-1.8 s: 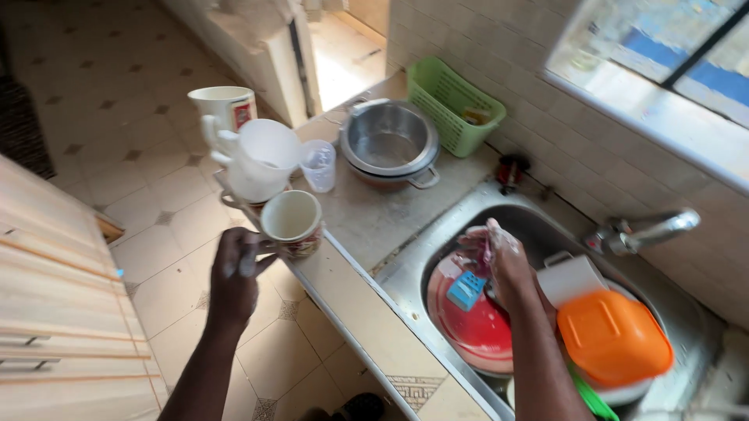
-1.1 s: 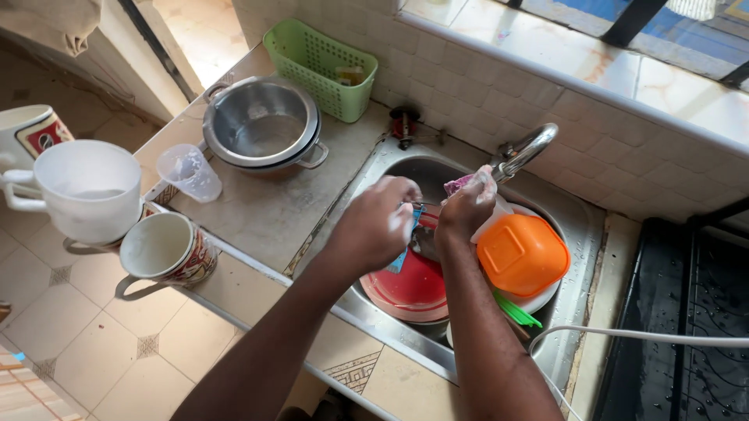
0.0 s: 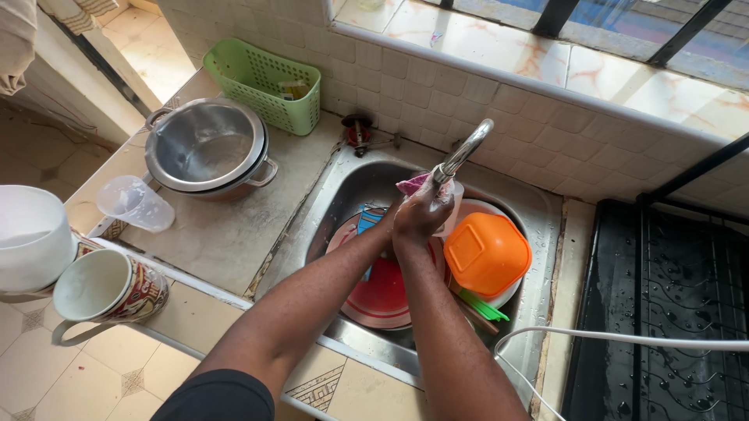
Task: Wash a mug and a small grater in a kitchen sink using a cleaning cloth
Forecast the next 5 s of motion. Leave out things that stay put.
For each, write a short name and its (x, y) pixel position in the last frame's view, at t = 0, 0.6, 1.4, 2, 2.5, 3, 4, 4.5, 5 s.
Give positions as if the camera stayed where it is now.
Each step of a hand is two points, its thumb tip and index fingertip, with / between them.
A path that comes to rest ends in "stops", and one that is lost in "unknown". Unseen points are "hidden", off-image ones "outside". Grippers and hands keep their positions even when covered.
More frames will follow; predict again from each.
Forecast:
plain white mug: (448, 206) (346, 144) (343, 139) (340, 139) (365, 160) (379, 170) stops
pink cleaning cloth: (413, 185) (368, 196) (336, 276) (361, 263) (361, 170) hidden hidden hidden hidden
left hand: (430, 209)/(421, 181) (337, 136)/(334, 134) (314, 126)/(332, 135) (309, 125)/(329, 132) (339, 147)/(358, 157) (364, 150)/(374, 162) (356, 147)/(360, 159) (356, 151)/(351, 160) (362, 154)/(350, 161)
right hand: (443, 174)/(423, 185) (379, 176)/(364, 204) (349, 273)/(343, 262) (362, 254)/(357, 249) (372, 176)/(383, 176) (337, 193)/(354, 201) (343, 197)/(356, 181) (359, 198)/(350, 199) (361, 210)/(365, 201)

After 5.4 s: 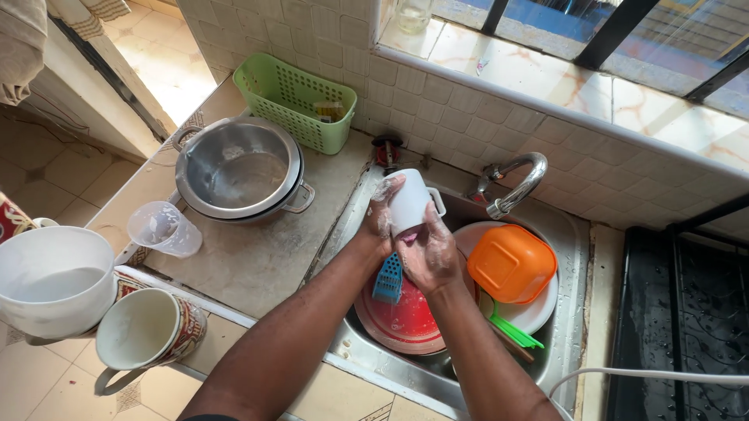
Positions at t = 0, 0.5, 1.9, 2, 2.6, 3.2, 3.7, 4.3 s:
plain white mug: (408, 202) (409, 212) (417, 208) (416, 206) (416, 211) (411, 215) (406, 214) (411, 218)
left hand: (411, 179)/(413, 184) (405, 179)/(399, 182) (411, 187)/(406, 168) (412, 185)/(408, 165) (409, 181)/(407, 168) (402, 181)/(406, 180) stops
right hand: (429, 197)/(412, 193) (392, 242)/(392, 238) (407, 233)/(412, 202) (408, 225)/(416, 204) (431, 198)/(425, 203) (394, 237)/(402, 253) (386, 234)/(396, 245) (408, 208)/(408, 210)

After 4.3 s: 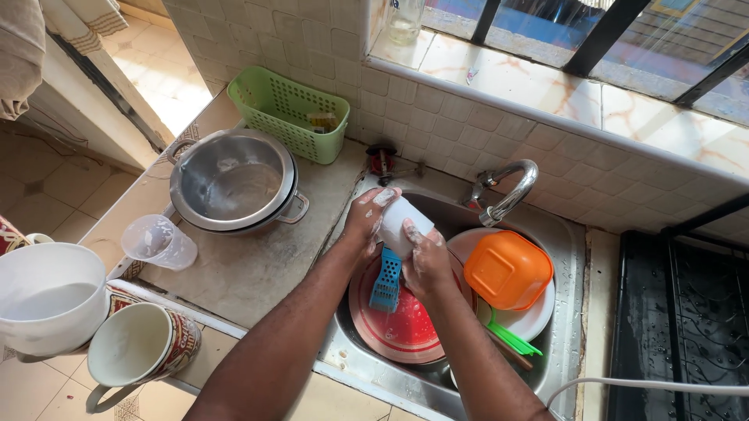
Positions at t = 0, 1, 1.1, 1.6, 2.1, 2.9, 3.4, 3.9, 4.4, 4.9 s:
left hand: (397, 191)/(396, 193) (390, 194)/(395, 199) (391, 193)/(395, 199) (396, 193)/(401, 190) (394, 192)/(401, 186) (390, 192)/(398, 183) (392, 198)/(398, 191) (381, 172)/(396, 187) (390, 197)/(393, 190) (390, 201)/(395, 198)
right hand: (400, 217)/(401, 218) (386, 260)/(389, 261) (386, 258)/(387, 261) (386, 247)/(392, 235) (384, 252)/(384, 233) (385, 242)/(392, 218) (379, 258)/(386, 249) (379, 248)/(387, 235) (381, 257)/(387, 245) (387, 263)/(383, 260)

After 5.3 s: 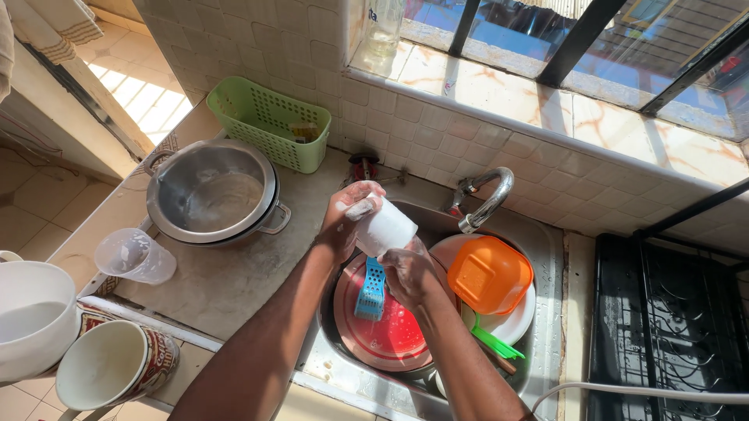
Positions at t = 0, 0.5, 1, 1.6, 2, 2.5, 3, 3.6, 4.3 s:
right hand: (381, 267)/(386, 248) (373, 264)/(376, 249) (371, 260)/(377, 250) (364, 263)/(373, 264) (369, 235)/(366, 233) (372, 229)/(376, 222) (370, 261)/(373, 255) (381, 262)/(387, 235) (369, 256)/(369, 247)

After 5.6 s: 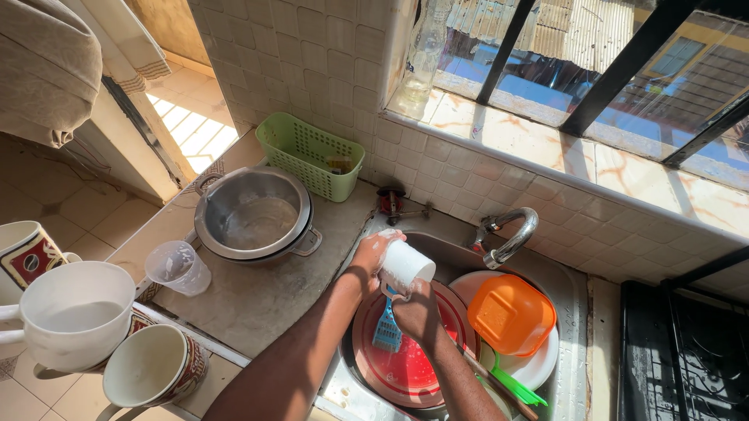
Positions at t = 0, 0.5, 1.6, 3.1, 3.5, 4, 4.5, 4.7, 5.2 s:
plain white mug: (407, 265) (404, 267) (407, 257) (419, 248) (435, 270) (441, 272) (428, 252) stops
pink cleaning cloth: hidden hidden hidden (426, 252) (466, 261) (465, 266) (436, 267) (442, 267) (445, 268)
left hand: (401, 239)/(403, 236) (401, 233)/(403, 240) (396, 232)/(404, 222) (426, 233)/(416, 231) (449, 261)/(426, 265) (445, 252)/(446, 240) (427, 235)/(427, 224) (437, 244)/(435, 230) (432, 241)/(428, 230)
right hand: (396, 295)/(391, 290) (393, 302)/(399, 291) (405, 271)/(420, 262) (430, 254)/(449, 235) (457, 240)/(468, 242) (478, 242)/(458, 245) (418, 249)/(443, 236) (434, 256)/(456, 246) (440, 246)/(458, 233)

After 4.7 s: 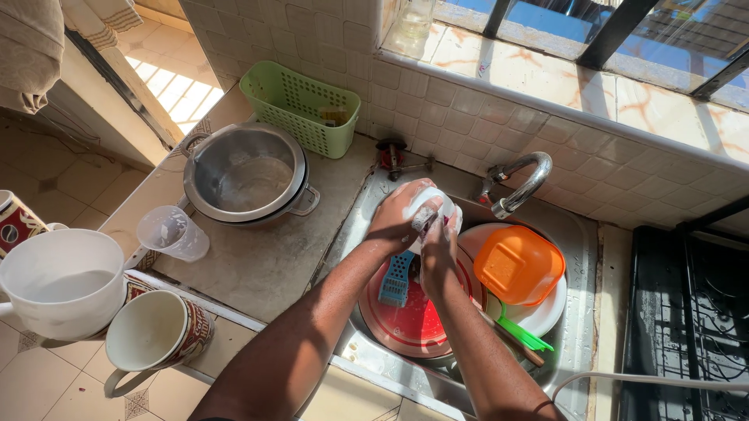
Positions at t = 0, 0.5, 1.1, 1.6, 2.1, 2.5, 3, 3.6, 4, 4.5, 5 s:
plain white mug: (433, 214) (430, 209) (429, 217) (423, 210) (425, 211) (437, 226) (418, 207) (424, 210) (422, 211) (433, 212) (424, 209)
pink cleaning cloth: (442, 221) (445, 221) (435, 226) (441, 226) (436, 225) (470, 213) (417, 231) (448, 214) (434, 224) (417, 229) (434, 220)
left hand: (436, 197)/(434, 182) (431, 193)/(427, 182) (436, 206)/(426, 191) (422, 197)/(417, 184) (432, 203)/(417, 192) (437, 198)/(434, 195) (414, 187)/(407, 182) (400, 183)/(411, 177) (417, 188)/(411, 185) (433, 188)/(425, 184) (425, 176)/(418, 184)
right hand: (433, 209)/(457, 198) (440, 198)/(459, 184) (440, 219)/(444, 211) (453, 192)/(434, 197) (422, 212)/(438, 199) (478, 193)/(454, 192) (418, 209)/(434, 191) (457, 197)/(433, 199) (427, 202)/(438, 194) (430, 227)/(455, 204) (444, 198)/(443, 196)

